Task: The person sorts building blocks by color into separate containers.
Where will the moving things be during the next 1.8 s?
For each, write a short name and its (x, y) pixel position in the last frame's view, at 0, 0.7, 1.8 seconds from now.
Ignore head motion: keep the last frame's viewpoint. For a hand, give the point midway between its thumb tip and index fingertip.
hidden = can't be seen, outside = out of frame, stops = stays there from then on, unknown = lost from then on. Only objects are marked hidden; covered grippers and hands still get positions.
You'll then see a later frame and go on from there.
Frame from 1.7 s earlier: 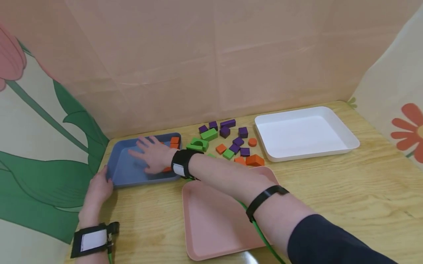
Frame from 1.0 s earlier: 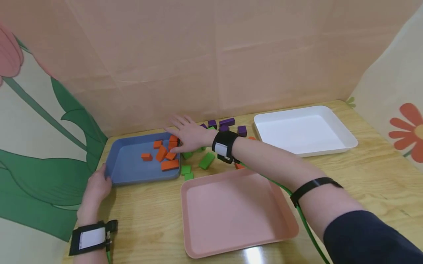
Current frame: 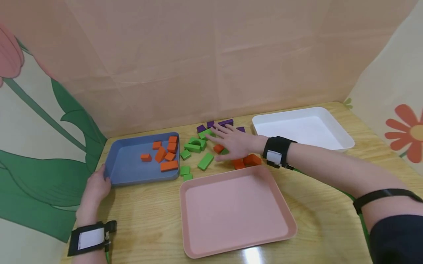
right hand: (222, 148) (224, 153) (230, 142)

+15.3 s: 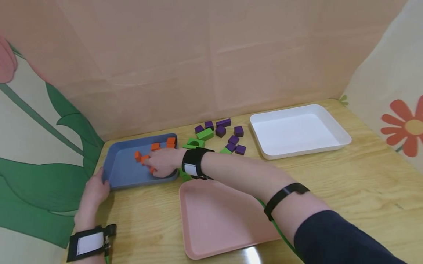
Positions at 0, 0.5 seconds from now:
orange wedge block: (152, 169) (142, 171)
right hand: (160, 169) (151, 170)

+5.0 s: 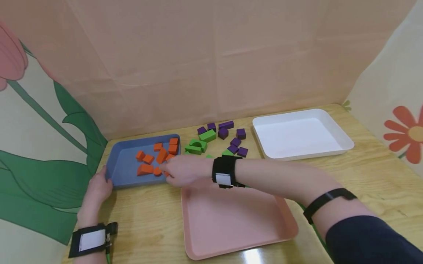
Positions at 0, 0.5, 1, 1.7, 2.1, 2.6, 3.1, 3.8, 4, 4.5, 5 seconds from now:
orange rectangular block: (167, 174) (153, 174) (146, 174) (152, 177) stops
left hand: (117, 172) (117, 172) (117, 171) (117, 171) (117, 172) (117, 172) (119, 170) (144, 150) (167, 151) (203, 158) (202, 172)
right hand: (179, 176) (163, 178) (153, 177) (150, 172) (165, 165) (201, 157) (246, 153) (274, 153) (276, 155) (280, 165) (281, 183)

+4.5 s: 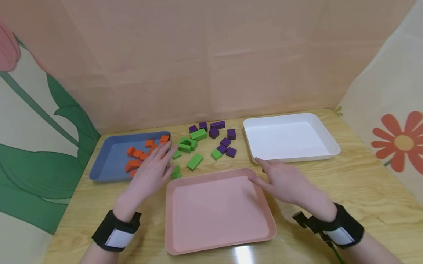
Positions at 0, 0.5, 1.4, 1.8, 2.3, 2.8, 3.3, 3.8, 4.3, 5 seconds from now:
small green square block: (176, 176) (176, 176) (173, 155) (180, 156) (215, 171) (223, 176) (229, 180) (234, 183) stops
left hand: (188, 156) (189, 170) (189, 155) (199, 155) (233, 171) (247, 184) (245, 184) (255, 182) (244, 161) (218, 151)
right hand: (262, 167) (263, 184) (263, 176) stops

